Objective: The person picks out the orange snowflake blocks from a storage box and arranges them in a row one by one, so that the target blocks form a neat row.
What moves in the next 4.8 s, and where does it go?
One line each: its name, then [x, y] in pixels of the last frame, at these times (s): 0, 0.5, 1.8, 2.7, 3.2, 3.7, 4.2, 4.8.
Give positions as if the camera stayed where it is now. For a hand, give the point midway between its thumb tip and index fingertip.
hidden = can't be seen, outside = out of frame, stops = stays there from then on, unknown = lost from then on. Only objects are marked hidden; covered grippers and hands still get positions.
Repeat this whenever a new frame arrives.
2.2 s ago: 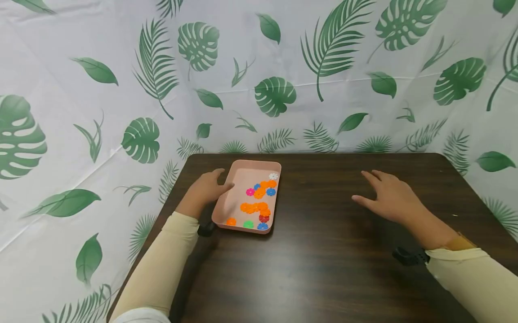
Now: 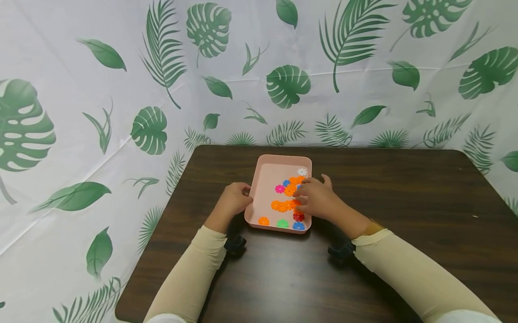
orange snowflake block: [295, 204] [294, 202] [299, 202] [300, 200] [312, 188] [356, 190] [363, 202] [365, 204]
right hand: [297, 204] [296, 207] [305, 208] [303, 207] [311, 192] [355, 192] [365, 204] [365, 204]

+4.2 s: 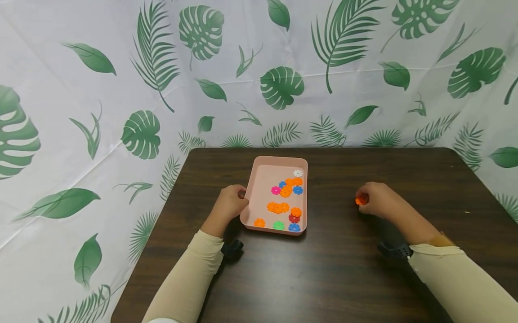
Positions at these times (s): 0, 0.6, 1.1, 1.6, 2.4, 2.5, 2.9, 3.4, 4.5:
orange snowflake block: [296, 212] [296, 212] [296, 212] [296, 212] [295, 210] [295, 210] [295, 210] [294, 207] [378, 202]
right hand: [361, 203] [360, 203] [319, 193] [294, 211] [296, 215] [296, 216] [296, 218] [294, 215] [378, 205]

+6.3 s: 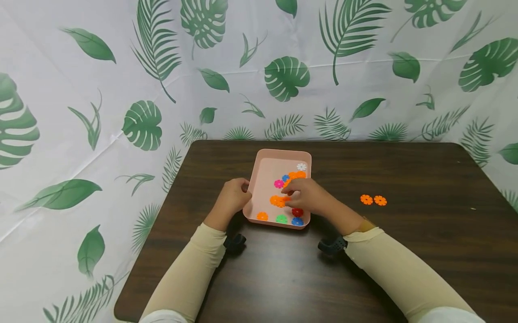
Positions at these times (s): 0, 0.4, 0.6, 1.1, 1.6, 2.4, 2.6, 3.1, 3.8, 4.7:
orange snowflake block: [280, 202] [281, 201] [281, 200] [281, 202] [283, 199] [372, 187] [387, 194] [397, 200] stops
right hand: [287, 199] [282, 203] [282, 204] [283, 205] [285, 201] [373, 190] [389, 197] [398, 203] [394, 200] [297, 200]

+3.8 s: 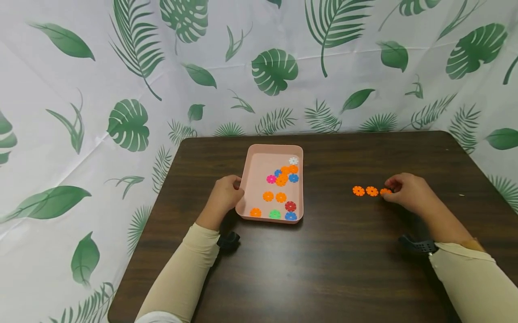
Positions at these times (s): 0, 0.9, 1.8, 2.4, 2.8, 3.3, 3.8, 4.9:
orange snowflake block: [281, 197] [281, 197] [281, 196] [281, 197] [284, 190] [329, 172] [390, 181] [399, 194]
right hand: [385, 190] [290, 195] [283, 200] [283, 201] [286, 193] [331, 174] [393, 182] [404, 188]

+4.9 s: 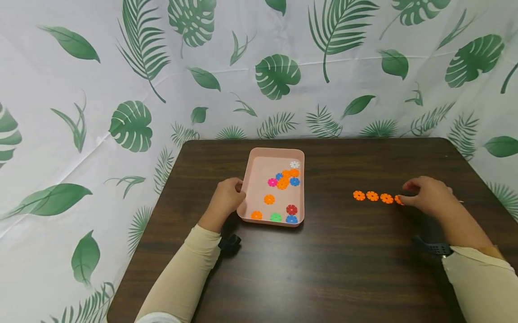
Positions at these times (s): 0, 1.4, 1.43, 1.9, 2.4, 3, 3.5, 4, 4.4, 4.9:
orange snowflake block: [282, 184] [282, 184] [282, 184] [283, 184] [281, 185] [284, 203] stops
right hand: [404, 193] [283, 186] [283, 186] [283, 186] [283, 188] [284, 188] [286, 205] stops

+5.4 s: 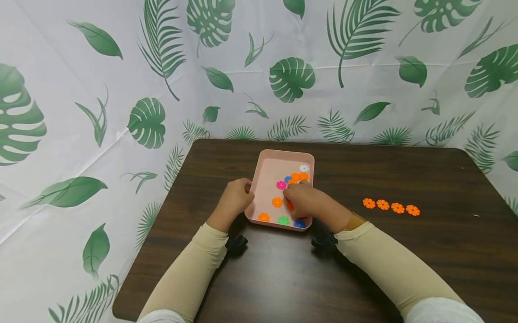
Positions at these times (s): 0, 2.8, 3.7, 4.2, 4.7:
orange snowflake block: [290, 205] [429, 212] stops
right hand: [293, 210] [431, 211] [321, 174] [293, 184] [294, 186]

